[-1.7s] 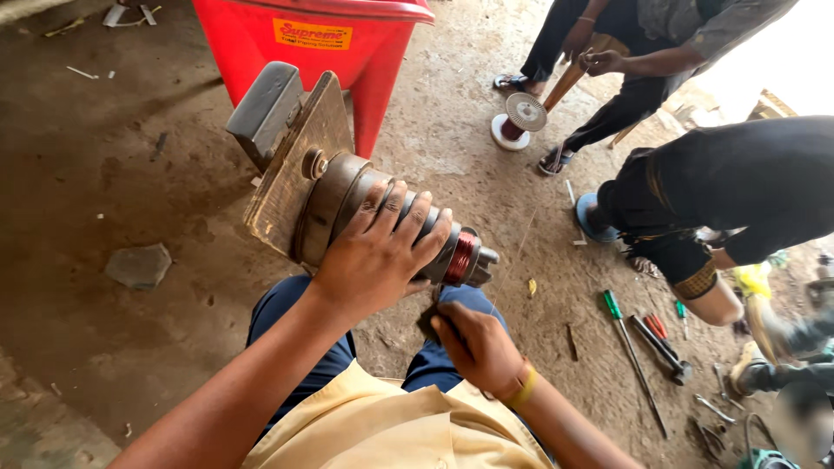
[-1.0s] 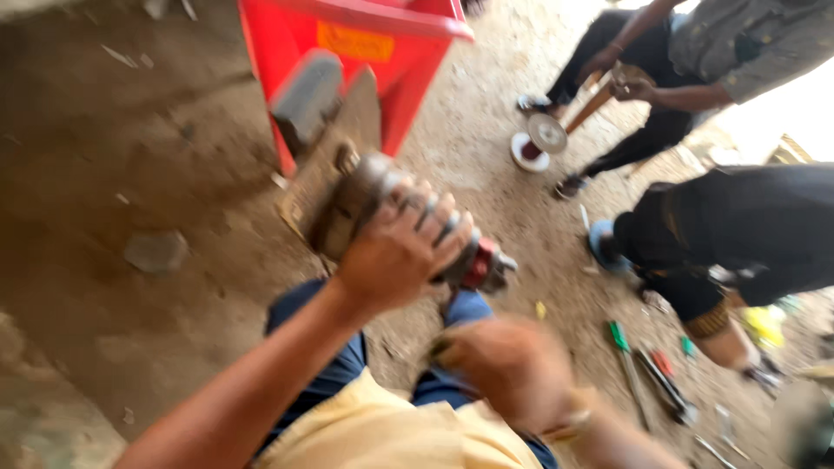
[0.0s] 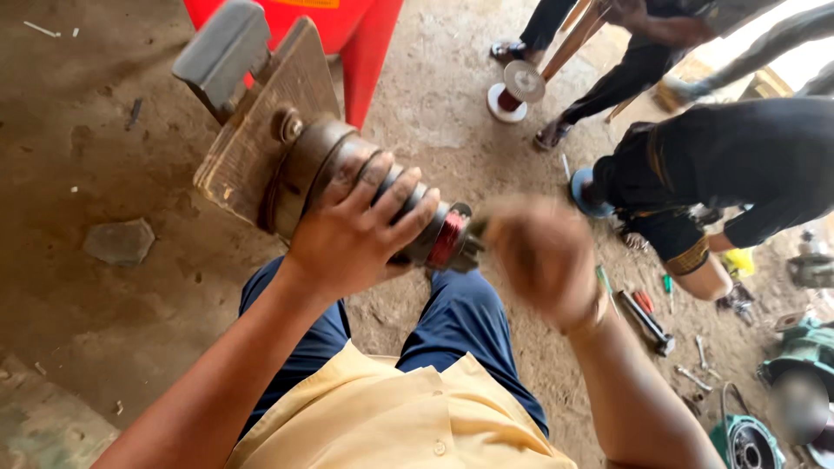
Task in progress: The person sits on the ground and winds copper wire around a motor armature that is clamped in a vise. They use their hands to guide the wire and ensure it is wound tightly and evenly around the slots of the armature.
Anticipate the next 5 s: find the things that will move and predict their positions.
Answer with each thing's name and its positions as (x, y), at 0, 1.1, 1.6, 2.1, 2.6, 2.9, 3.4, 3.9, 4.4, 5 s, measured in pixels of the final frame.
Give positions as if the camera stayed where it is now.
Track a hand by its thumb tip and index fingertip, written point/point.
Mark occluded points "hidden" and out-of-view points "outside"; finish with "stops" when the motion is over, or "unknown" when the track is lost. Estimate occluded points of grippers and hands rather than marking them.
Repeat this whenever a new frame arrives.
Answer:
small dark folded pad: (480, 228) (417, 277) (426, 266) (404, 306) (415, 293) (475, 218) (476, 224) (484, 221) (483, 215) (483, 211)
copper wire coil: (447, 240) (454, 229) (452, 226) (455, 222) (453, 226) (449, 229) (454, 235) (460, 231) (459, 235) (462, 238)
left hand: (403, 259)/(433, 193) (404, 259)/(431, 186) (408, 254)/(438, 181) (413, 249)/(441, 175) (413, 250)/(440, 178) (410, 254)/(441, 183) (412, 258)/(445, 187) (416, 255)/(449, 190) stops
right hand: (480, 245)/(483, 231) (423, 274)/(419, 270) (423, 264)/(421, 250) (419, 302)/(411, 295) (429, 285)/(425, 277) (480, 208)/(474, 203) (483, 219)/(478, 211) (490, 224)/(489, 208) (489, 220)/(484, 199) (491, 220)/(487, 197)

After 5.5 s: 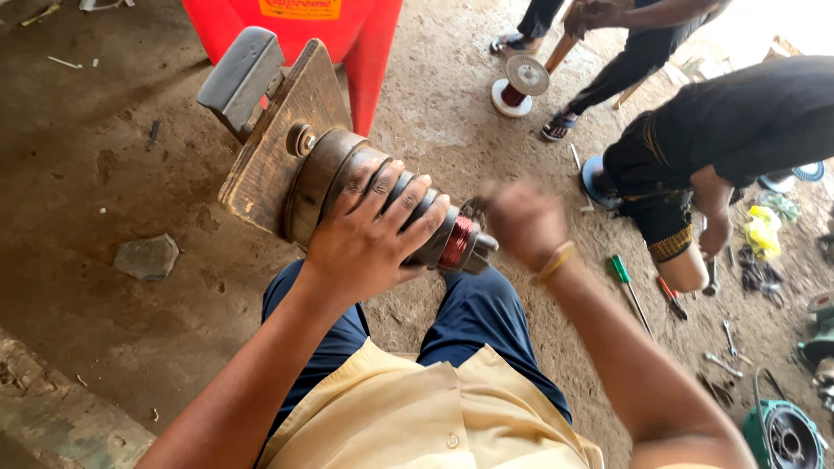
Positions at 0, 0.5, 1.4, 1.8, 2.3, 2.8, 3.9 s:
small dark folded pad: (474, 208) (464, 209) (467, 198) (468, 192) (445, 244) (425, 289) (469, 237)
left hand: (416, 266)/(445, 199) (409, 265)/(435, 195) (407, 263)/(428, 194) (407, 273)/(428, 200) (413, 266)/(428, 197) (400, 261)/(417, 199) (409, 264)/(428, 197)
right hand: (481, 222)/(487, 223) (466, 223)/(461, 218) (459, 241)/(452, 230) (465, 230)/(462, 218) (444, 251)/(442, 241) (431, 285)/(434, 280) (476, 247)/(472, 245)

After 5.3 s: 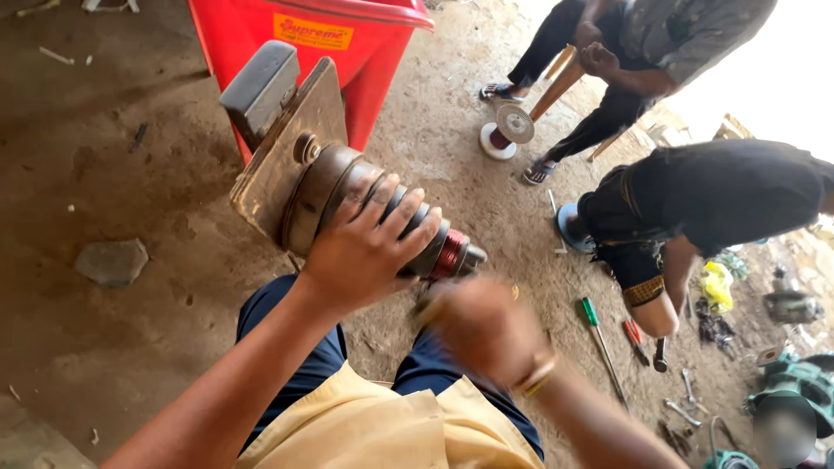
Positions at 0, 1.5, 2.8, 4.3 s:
small dark folded pad: (427, 307) (470, 277) (396, 352) (447, 312)
right hand: (449, 315)/(451, 309) (484, 280)/(483, 280) (421, 346)/(423, 340) (467, 306)/(458, 311)

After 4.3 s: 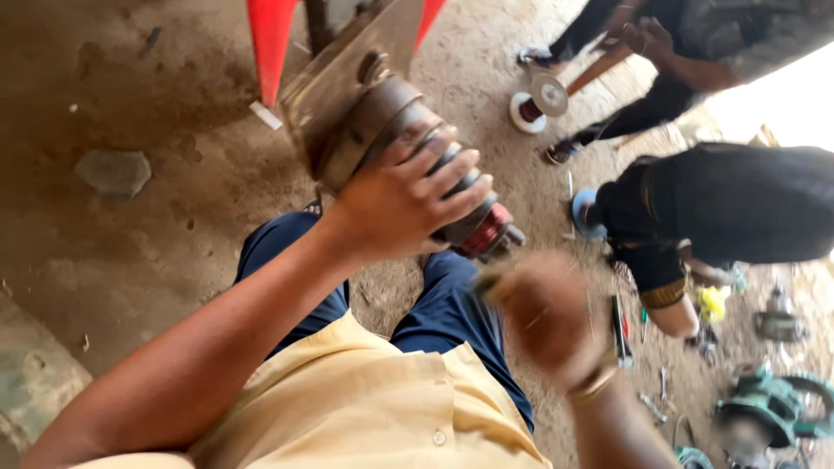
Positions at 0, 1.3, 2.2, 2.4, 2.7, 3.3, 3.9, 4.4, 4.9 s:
small dark folded pad: (485, 287) (435, 300) (462, 291) (468, 289) (456, 295) (433, 304) (475, 291) (494, 266) (421, 308)
left hand: (443, 257)/(489, 187) (448, 256)/(502, 188) (456, 257)/(511, 191) (455, 255)/(508, 188) (448, 253)/(504, 185) (455, 248)/(505, 182) (453, 229)/(488, 171) (445, 233)/(478, 178) (452, 226)/(472, 167)
right hand: (508, 283)/(496, 287) (445, 292)/(444, 281) (475, 251)/(474, 243) (491, 296)/(487, 290) (479, 241)/(476, 232) (443, 304)/(439, 297) (507, 278)/(493, 283) (505, 277)/(504, 275) (434, 315)/(434, 305)

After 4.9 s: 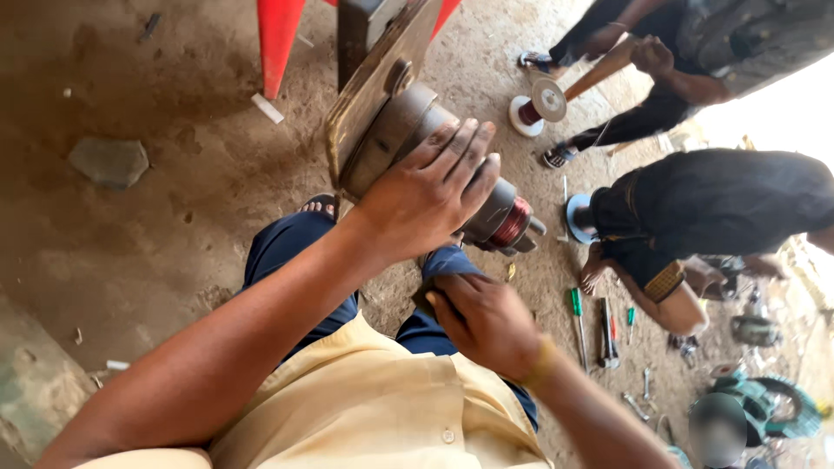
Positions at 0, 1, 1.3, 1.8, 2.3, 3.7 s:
small dark folded pad: (427, 297) (489, 244) (502, 193) (439, 243) (430, 238) (407, 250)
copper wire coil: (509, 224) (540, 194) (476, 221) (477, 207) (458, 193) (438, 200)
left hand: (464, 216)/(489, 157) (471, 202)/(534, 147) (458, 235)/(536, 187) (484, 221)/(559, 169) (517, 203)/(547, 160) (505, 193)/(538, 171)
right hand: (440, 305)/(440, 295) (506, 255)/(503, 249) (487, 195)/(479, 182) (445, 241)/(432, 237) (435, 238)/(420, 232) (417, 246)/(401, 244)

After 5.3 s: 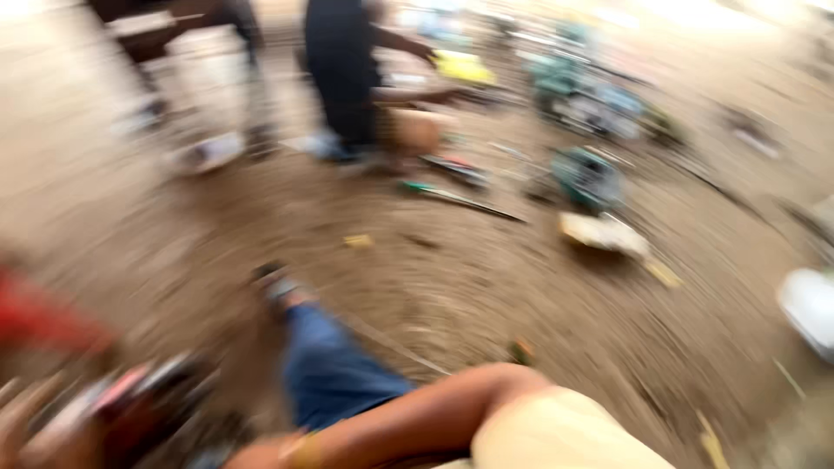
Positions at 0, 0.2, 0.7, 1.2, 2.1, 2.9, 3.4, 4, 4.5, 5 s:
small dark folded pad: hidden outside (237, 449) (241, 468) outside (186, 408) (180, 398) (208, 352) (226, 323) (183, 327)
copper wire coil: (128, 401) (206, 389) (249, 362) (241, 359) (214, 375) (207, 395) (202, 409) (244, 356) (249, 356) (235, 364)
left hand: (154, 365)/(127, 337) (114, 411)/(81, 391) (78, 419)/(66, 426) (79, 426)/(66, 435) (68, 428)/(59, 447) (66, 445)/(50, 444) (72, 428)/(54, 430) (78, 420)/(63, 425) (77, 423)/(63, 421) (68, 425)/(49, 426)
right hand: outside outside (238, 454)/(228, 449) (219, 416)/(197, 418) outside (211, 396)/(200, 396) (192, 401)/(186, 397) (241, 424)/(222, 422) (230, 369)/(205, 370) (191, 341)/(182, 343)

